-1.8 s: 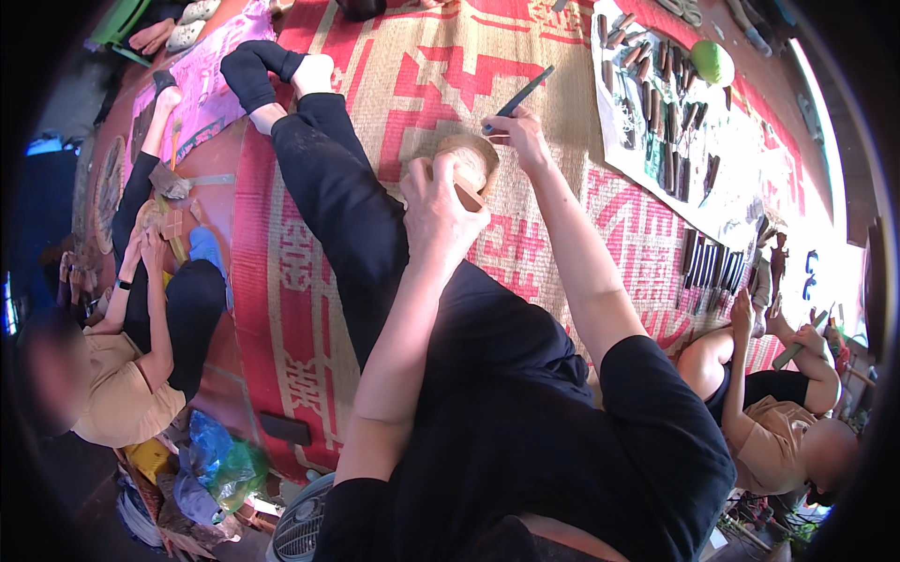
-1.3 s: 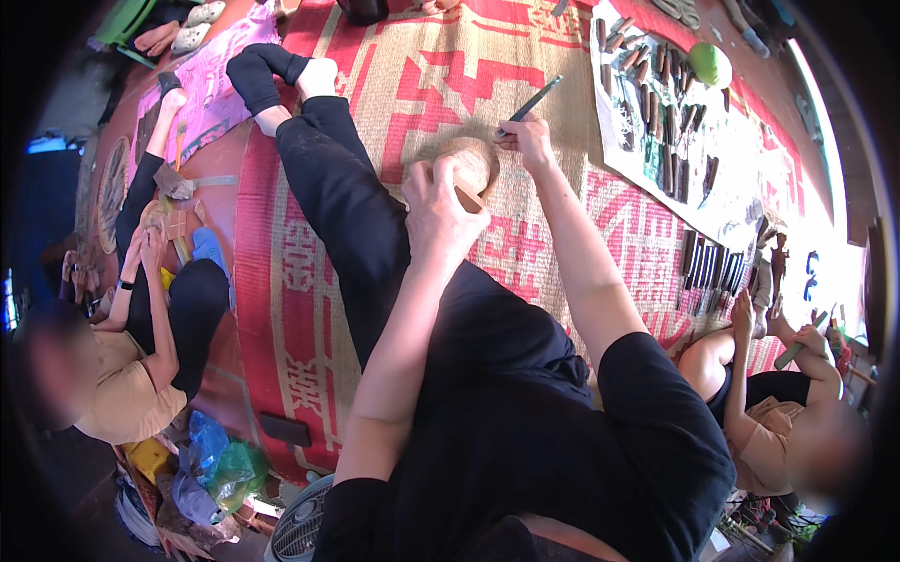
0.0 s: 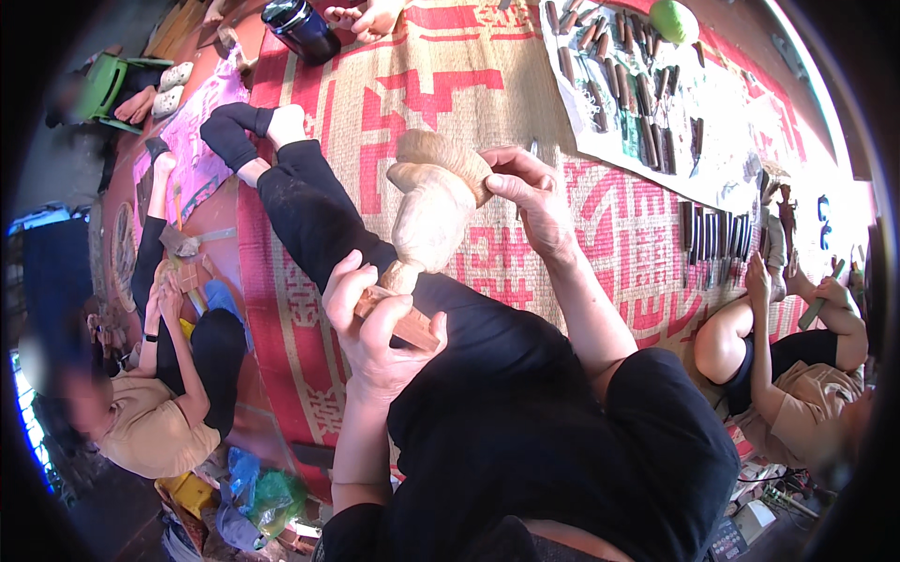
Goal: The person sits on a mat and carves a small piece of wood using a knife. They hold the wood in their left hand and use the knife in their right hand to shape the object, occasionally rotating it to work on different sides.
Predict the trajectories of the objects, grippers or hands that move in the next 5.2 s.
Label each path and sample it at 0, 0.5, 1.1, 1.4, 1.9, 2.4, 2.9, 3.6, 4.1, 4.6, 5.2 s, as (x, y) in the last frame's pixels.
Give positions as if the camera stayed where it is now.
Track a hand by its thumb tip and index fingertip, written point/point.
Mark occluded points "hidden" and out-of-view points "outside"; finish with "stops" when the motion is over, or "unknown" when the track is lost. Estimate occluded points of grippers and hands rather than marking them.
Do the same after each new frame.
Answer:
carved wooden figurine with block base: (427, 225) (426, 244) (419, 252) (416, 249) (418, 244) (415, 231) (411, 215) (426, 180) (442, 182) (433, 182) (422, 191)
left hand: (440, 305)/(398, 294) (445, 331)/(398, 327) (441, 336)/(367, 315) (429, 330)/(353, 297) (423, 326)/(348, 290) (400, 313)/(338, 269) (380, 286)/(334, 247) (414, 207)/(373, 186) (441, 207)/(397, 176) (433, 198)/(390, 179) (425, 202)/(380, 181)
right hand: (489, 179)/(481, 164) (481, 186)/(490, 182) (476, 174)/(488, 182) (487, 176)/(489, 180) (501, 198)/(489, 180) (493, 204)/(487, 175) (496, 201)/(497, 186) (484, 176)/(486, 172) (480, 191)/(482, 184) (527, 202)/(528, 198) (529, 202)/(541, 195)

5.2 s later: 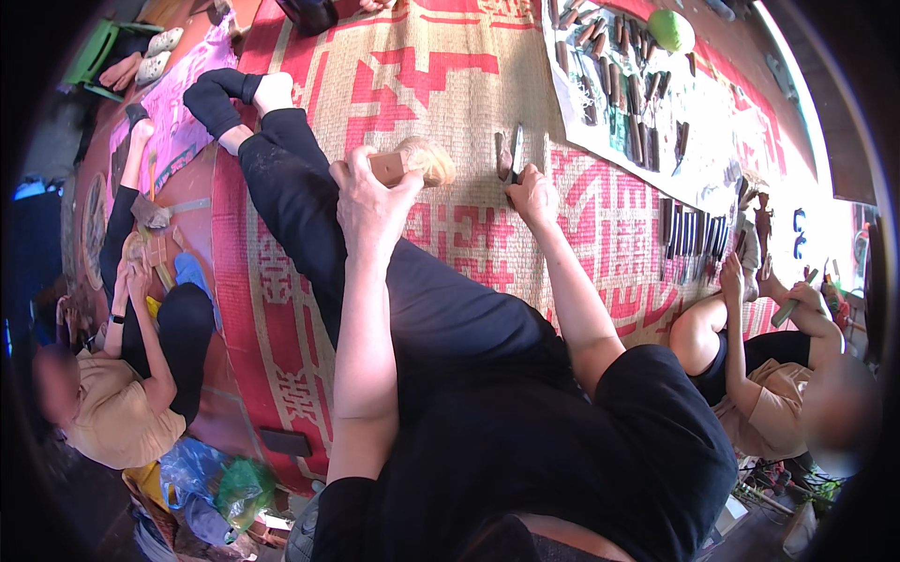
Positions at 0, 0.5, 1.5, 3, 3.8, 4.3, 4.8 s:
flat metal carving knife: (516, 159) (526, 147) (473, 129) (473, 139) (479, 140) (488, 138) (470, 142)
left hand: (416, 174)/(371, 150) (417, 176)/(380, 144) (430, 199)/(406, 167) (443, 186)/(425, 175) (441, 185)/(433, 183) (441, 184)/(429, 173) (438, 187)/(426, 185)
right hand: (513, 187)/(524, 181) (519, 165)/(521, 164) (474, 147)/(474, 138) (454, 161)/(454, 158) (472, 151)/(474, 150) (477, 149)/(479, 146) (458, 161)/(459, 158)

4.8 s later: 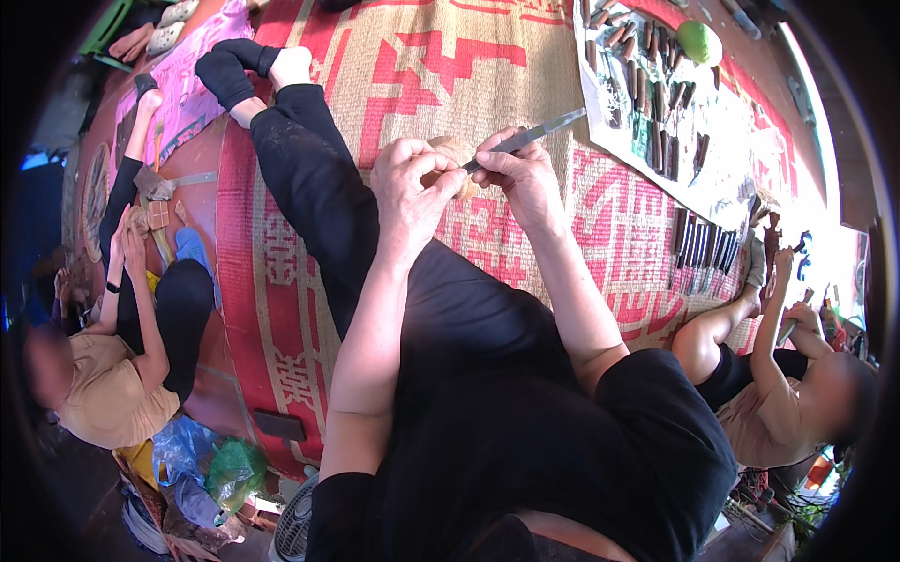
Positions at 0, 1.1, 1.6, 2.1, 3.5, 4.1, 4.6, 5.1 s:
flat metal carving knife: (525, 138) (527, 146) (536, 154) (530, 146) (521, 146) (519, 146) (532, 141) (540, 150)
right hand: (485, 153)/(487, 150) (486, 156)/(491, 151) (497, 159)/(505, 151) (499, 154)/(504, 147) (488, 155)/(491, 149) (487, 160)/(490, 147) (482, 153)/(485, 150) (488, 155)/(494, 156)

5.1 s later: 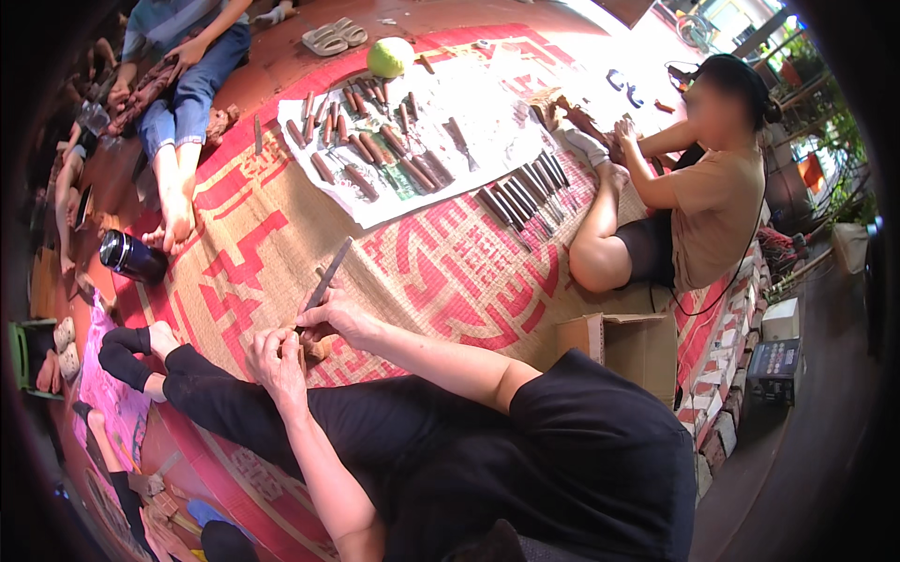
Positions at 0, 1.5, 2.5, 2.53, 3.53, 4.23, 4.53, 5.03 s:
flat metal carving knife: (325, 282) (319, 291) (328, 281) (334, 275) (361, 263) (334, 260) (351, 246) (345, 255)
left hand: (292, 335)/(288, 337) (300, 335)/(291, 336) (290, 337)/(287, 338) (292, 339)/(288, 339) (287, 341)/(254, 344) stops
right hand: (299, 319)/(303, 316) (302, 309)/(303, 306) (315, 303)/(315, 300) (319, 297)/(319, 294) (342, 287)/(345, 284) (320, 289)/(324, 284) (333, 272)/(334, 270) (326, 278)/(328, 274)

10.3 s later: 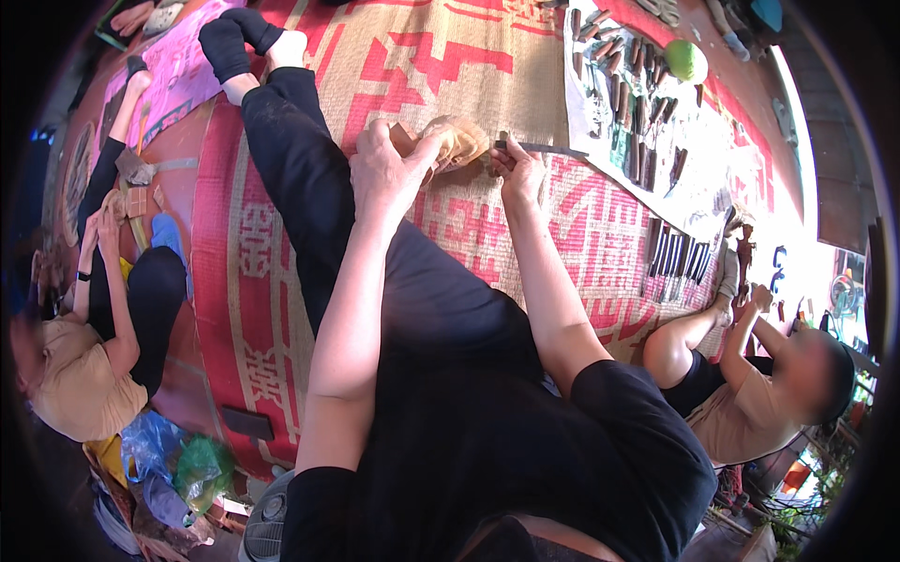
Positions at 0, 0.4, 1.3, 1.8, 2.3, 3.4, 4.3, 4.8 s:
flat metal carving knife: (540, 149) (532, 145) (529, 144) (530, 147) (541, 156) (530, 144) (535, 130) (530, 130)
left hand: (440, 142)/(390, 129) (436, 140)/(390, 132) (432, 138)/(387, 132) (439, 138)/(388, 128) (433, 138)/(389, 129) (440, 140)/(393, 127) (444, 148)/(406, 136) (447, 156)/(414, 141)

